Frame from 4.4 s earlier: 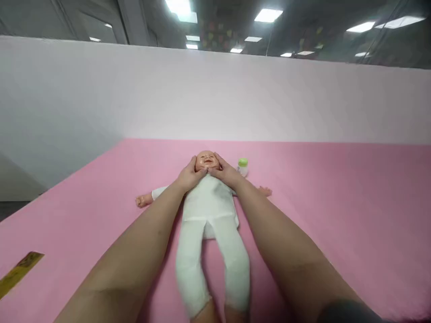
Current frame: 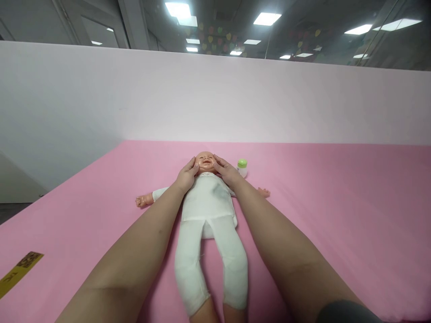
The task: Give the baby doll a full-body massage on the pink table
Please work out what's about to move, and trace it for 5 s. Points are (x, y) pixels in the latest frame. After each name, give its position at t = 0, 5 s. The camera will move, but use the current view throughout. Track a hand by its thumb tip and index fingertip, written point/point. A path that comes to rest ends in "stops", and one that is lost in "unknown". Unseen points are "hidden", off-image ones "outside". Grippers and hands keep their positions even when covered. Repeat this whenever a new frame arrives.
right hand: (214, 163)/(214, 155) (215, 164)/(209, 165)

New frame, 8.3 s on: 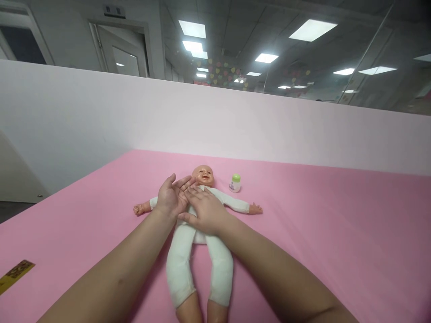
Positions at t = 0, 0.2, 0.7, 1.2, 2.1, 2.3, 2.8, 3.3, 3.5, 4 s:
left hand: (178, 175)/(191, 176) (172, 174)/(188, 174) (168, 172)/(186, 173) (175, 174)/(195, 175) (194, 181)/(201, 186) (199, 199)/(199, 206) (197, 201)/(192, 213) (198, 212)/(198, 219) (206, 238)/(216, 227) (211, 212)/(213, 194)
right hand: (177, 217)/(183, 191) (168, 228)/(174, 194) (174, 224)/(178, 193) (176, 227)/(181, 191) (198, 212)/(200, 189) (220, 223)/(212, 214) (207, 219)/(200, 207) (214, 201)/(213, 192) (215, 205)/(212, 193) (214, 209)/(212, 193)

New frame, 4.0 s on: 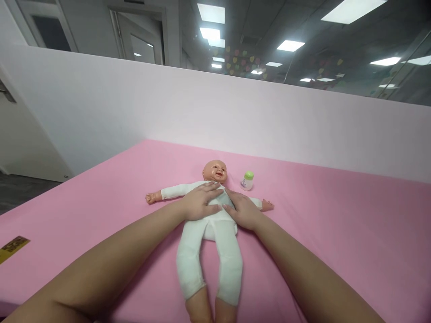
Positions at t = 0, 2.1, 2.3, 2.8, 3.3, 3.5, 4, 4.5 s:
left hand: (221, 208)/(224, 190) (221, 220)/(231, 213) (218, 207)/(225, 193) (208, 192)/(208, 181) (207, 192)/(209, 182) (209, 192)/(209, 183) (210, 197)/(214, 191) (222, 210)/(229, 202)
right hand: (224, 205)/(223, 188) (225, 198)/(225, 189) (226, 196)/(225, 187) (228, 200)/(228, 189) (206, 221)/(201, 203) (216, 206)/(215, 190) (228, 198)/(229, 193) (231, 195)/(229, 195)

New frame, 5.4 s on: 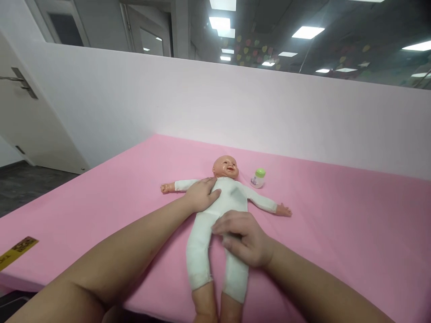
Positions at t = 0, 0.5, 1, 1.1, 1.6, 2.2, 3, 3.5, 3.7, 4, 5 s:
left hand: (221, 190)/(219, 179) (220, 190)/(220, 179) (199, 185)/(197, 179) (194, 183)/(191, 176) (176, 179)/(172, 174) (179, 182)/(178, 173) (181, 172)/(178, 171) (179, 170)/(176, 171) (178, 172)/(176, 171) (179, 175)/(177, 171) (180, 174)/(177, 172)
right hand: (224, 239)/(214, 232) (235, 196)/(234, 183) (261, 197)/(256, 198) (266, 197)/(262, 197) (281, 212)/(280, 204) (282, 202)/(280, 197) (277, 200)/(274, 197) (278, 196)/(277, 197) (279, 194)/(276, 195) (280, 203)/(277, 195) (280, 202)/(277, 195)

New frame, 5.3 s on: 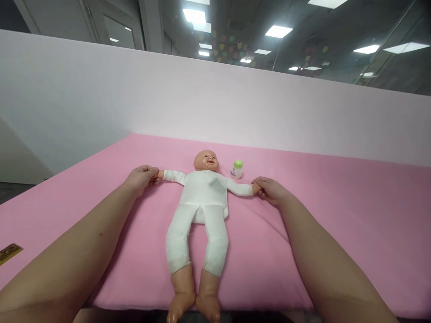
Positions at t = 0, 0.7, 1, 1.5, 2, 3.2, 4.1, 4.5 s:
left hand: (160, 169)/(157, 171) (162, 173)/(160, 169) (158, 170)/(158, 170) (162, 173)/(160, 169) (161, 169)/(159, 170) (161, 172)/(160, 169) (159, 173)/(159, 170) (167, 170)/(167, 169)
right hand: (255, 182)/(255, 185) (254, 186)/(255, 184) (254, 180)/(257, 184) (258, 186)/(255, 181) (255, 180)/(259, 184) (256, 186)/(255, 183) (256, 183)/(257, 183) (260, 172)/(256, 174)

